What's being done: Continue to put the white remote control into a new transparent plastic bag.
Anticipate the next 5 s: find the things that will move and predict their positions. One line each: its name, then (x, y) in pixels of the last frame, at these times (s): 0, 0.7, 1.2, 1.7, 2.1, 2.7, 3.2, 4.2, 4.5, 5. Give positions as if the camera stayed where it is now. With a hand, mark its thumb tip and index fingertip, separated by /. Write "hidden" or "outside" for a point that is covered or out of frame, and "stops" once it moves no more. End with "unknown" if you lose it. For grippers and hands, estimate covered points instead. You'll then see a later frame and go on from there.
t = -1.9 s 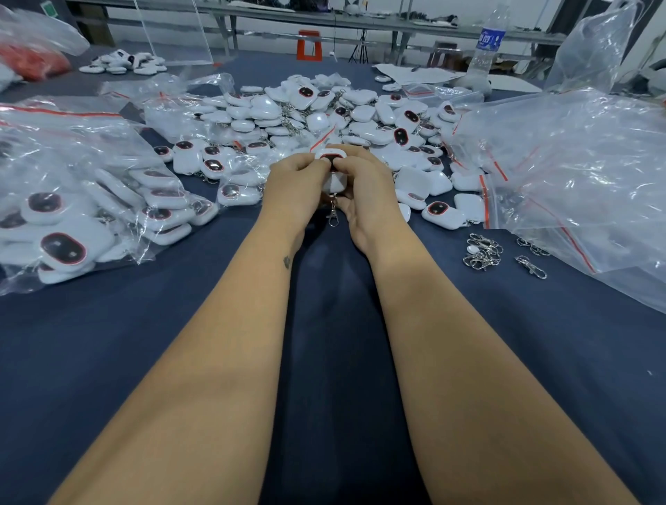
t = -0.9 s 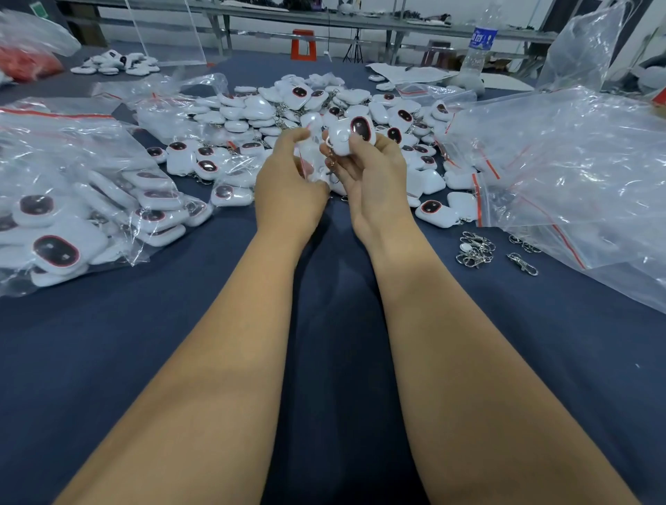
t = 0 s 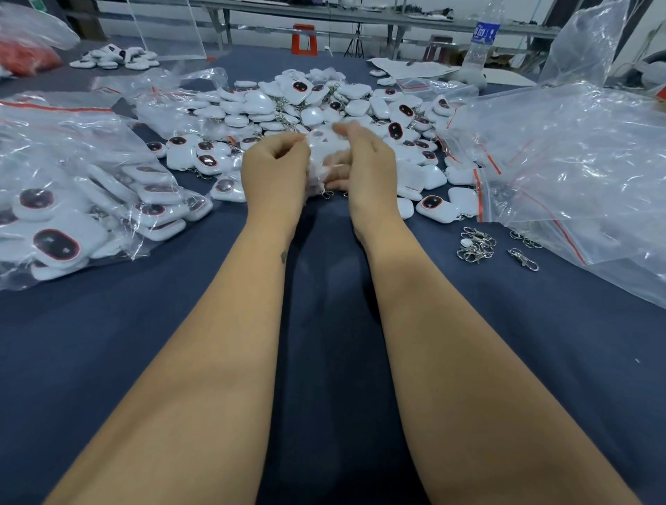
white keychain remote control: hidden hidden (317, 159) (327, 149) (322, 148) (322, 158) (325, 159) (322, 159) (341, 142) (337, 128)
left hand: (301, 152)/(314, 145) (312, 169)/(335, 161) (281, 181)/(268, 155) (301, 175)/(308, 156) (302, 171)/(325, 164) (318, 160)/(327, 173) (324, 163)/(326, 174) (320, 155)/(323, 165) (302, 172)/(312, 150) (313, 174)/(295, 132)
right hand: (351, 127)/(329, 134) (328, 189)/(318, 178) (343, 146)/(339, 162) (331, 168)/(322, 152) (323, 166)/(318, 149) (319, 175)/(314, 168) (330, 163)/(322, 149) (324, 165)/(314, 155) (340, 139)/(344, 152) (338, 137)/(345, 138)

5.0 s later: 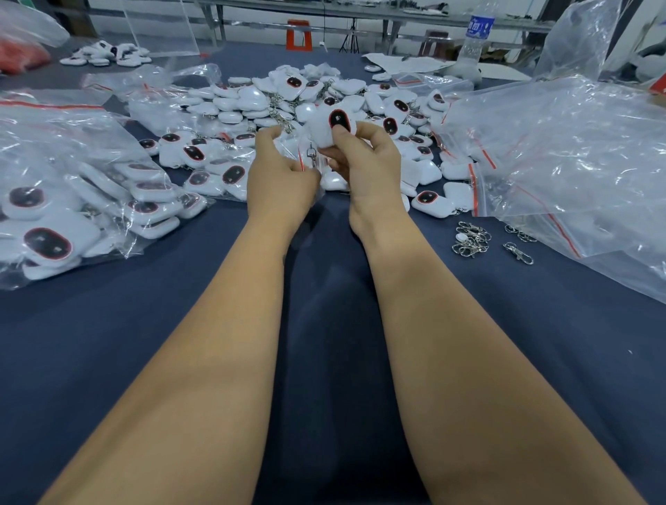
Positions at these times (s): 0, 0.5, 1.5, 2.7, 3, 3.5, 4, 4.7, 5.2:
white keychain remote control: (332, 124) (309, 142) hidden hidden hidden hidden hidden hidden hidden
white keychain remote control: hidden hidden (329, 162) (319, 153) stops
left hand: (308, 170)/(289, 128) (291, 138)/(300, 128) (285, 179)/(301, 154) (298, 158)/(308, 164) (299, 168)/(301, 174) (315, 153)/(314, 161) (313, 152)/(312, 162) (317, 150)/(317, 159) (293, 163)/(310, 159)
right hand: (333, 133)/(340, 133) (309, 144)/(314, 149) (338, 163)/(335, 155) (313, 169)/(317, 149) (316, 175)/(314, 147) (317, 158)/(309, 150) (317, 160)/(308, 151) (310, 177)/(302, 149) (317, 174)/(312, 146)

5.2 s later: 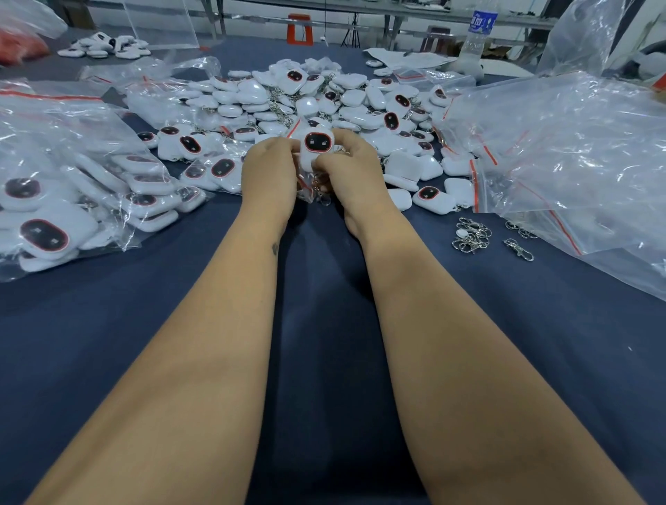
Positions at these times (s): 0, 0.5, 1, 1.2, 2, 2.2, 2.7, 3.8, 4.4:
transparent zip bag with red seal: (239, 156) (240, 157) (241, 156) (242, 156) (260, 140) (260, 145) (239, 155) stops
white keychain remote control: (316, 148) (340, 120) (313, 135) (305, 144) hidden hidden hidden hidden hidden
left hand: (293, 157)/(309, 152) (296, 158)/(295, 138) (289, 130)/(292, 113) (294, 138)/(290, 120) (252, 119)/(250, 103) (283, 125)/(284, 103) (269, 160)/(267, 132) (284, 165)/(298, 142) (310, 158)/(321, 166)
right hand: (317, 168)/(312, 139) (323, 135)/(341, 122) (304, 143)/(308, 131) (332, 122)/(324, 104) (303, 146)/(298, 145) (302, 154)/(312, 138) (353, 165)/(341, 148) (320, 169)/(323, 140) (321, 173)/(318, 146)

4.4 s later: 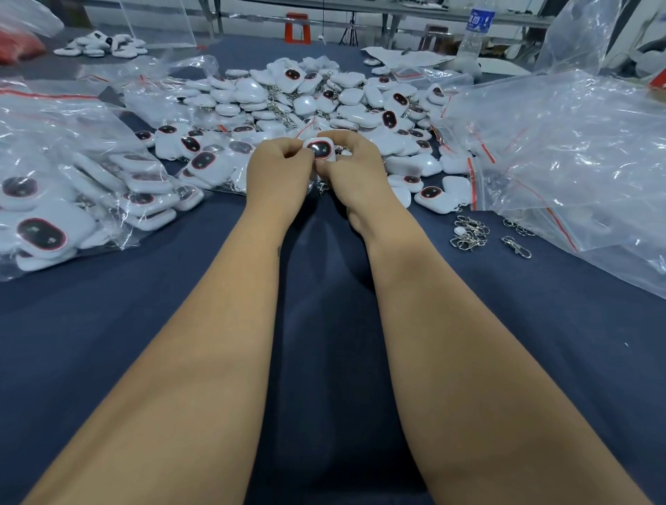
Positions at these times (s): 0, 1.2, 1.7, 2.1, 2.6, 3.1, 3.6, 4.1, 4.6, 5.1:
white keychain remote control: (319, 152) (317, 156) (331, 147) (327, 127) (317, 135) hidden hidden hidden hidden hidden
white keychain remote control: (399, 195) (399, 195) (399, 195) (399, 195) (399, 195) (399, 195) (373, 159) (348, 124) (322, 138) (321, 150)
left hand: (308, 156)/(319, 164) (311, 157)/(322, 158) (296, 158)/(310, 141) (296, 155)/(297, 138) (292, 134)/(298, 110) (312, 151)/(324, 135) (286, 172)/(292, 145) (290, 170)/(308, 156) (288, 167)/(309, 154) (303, 160)/(308, 170)
right hand: (319, 171)/(316, 145) (327, 167)/(311, 146) (332, 145)/(331, 141) (327, 137)/(338, 126) (317, 145)/(324, 135) (330, 163)/(325, 141) (388, 172)/(396, 156) (364, 136)/(345, 120) (316, 164)/(323, 129) (323, 175)/(311, 128)

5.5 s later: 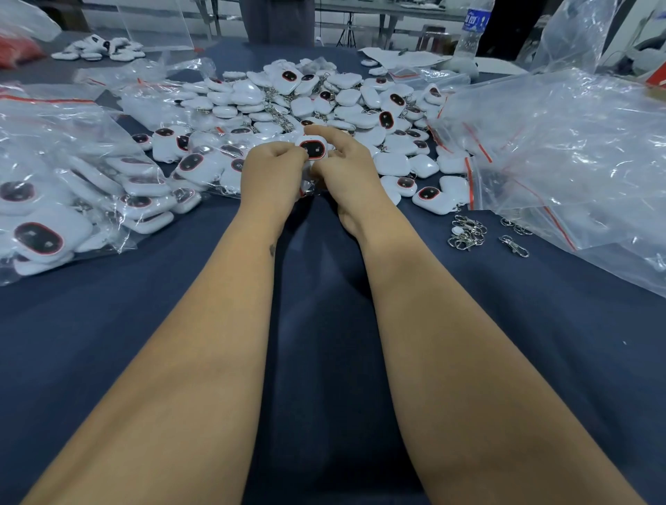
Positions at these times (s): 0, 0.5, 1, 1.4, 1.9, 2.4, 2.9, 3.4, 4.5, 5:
white keychain remote control: (313, 153) (312, 153) (314, 154) (317, 154) (312, 155) (321, 142) (329, 139) (306, 134) hidden hidden
white keychain remote control: hidden hidden hidden hidden hidden hidden hidden hidden (334, 171) (331, 149)
left hand: (306, 156)/(300, 169) (307, 158)/(316, 166) (303, 156)/(319, 151) (306, 151)/(320, 146) (304, 150)/(314, 148) (299, 133)/(295, 125) (306, 173)/(300, 169) (286, 130)/(291, 118) (294, 186)/(320, 177) (291, 173)/(312, 158)
right hand: (312, 174)/(302, 135) (314, 169)/(302, 139) (319, 172)/(303, 141) (322, 159)/(308, 138) (319, 161)/(303, 139) (333, 132)/(336, 132) (319, 147)/(332, 131) (300, 148)/(323, 136) (348, 150)/(348, 148) (329, 162)/(324, 157)

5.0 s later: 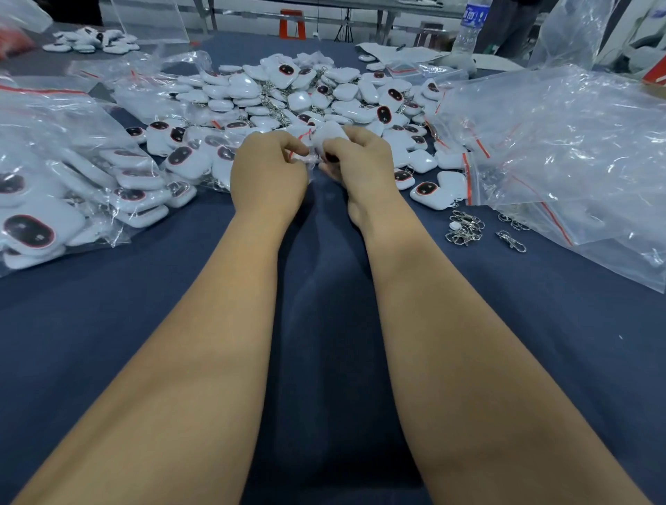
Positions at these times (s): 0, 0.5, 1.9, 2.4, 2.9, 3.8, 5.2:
transparent zip bag with red seal: (225, 154) (224, 154) (226, 154) (227, 153) (227, 154) (229, 155) (211, 152)
white keychain remote control: (329, 143) (323, 127) (314, 145) (310, 142) (310, 143) (331, 116) hidden
left hand: (288, 167)/(309, 151) (285, 155)/(301, 132) (302, 153)/(317, 140) (305, 138)/(308, 143) (298, 139)/(304, 137) (293, 146)/(298, 169) (283, 163)/(262, 143)
right hand: (326, 155)/(321, 151) (312, 143)/(311, 142) (312, 143)/(317, 151) (318, 151)/(310, 138) (312, 157)/(305, 143) (320, 129)/(332, 122) (368, 178)/(380, 148)

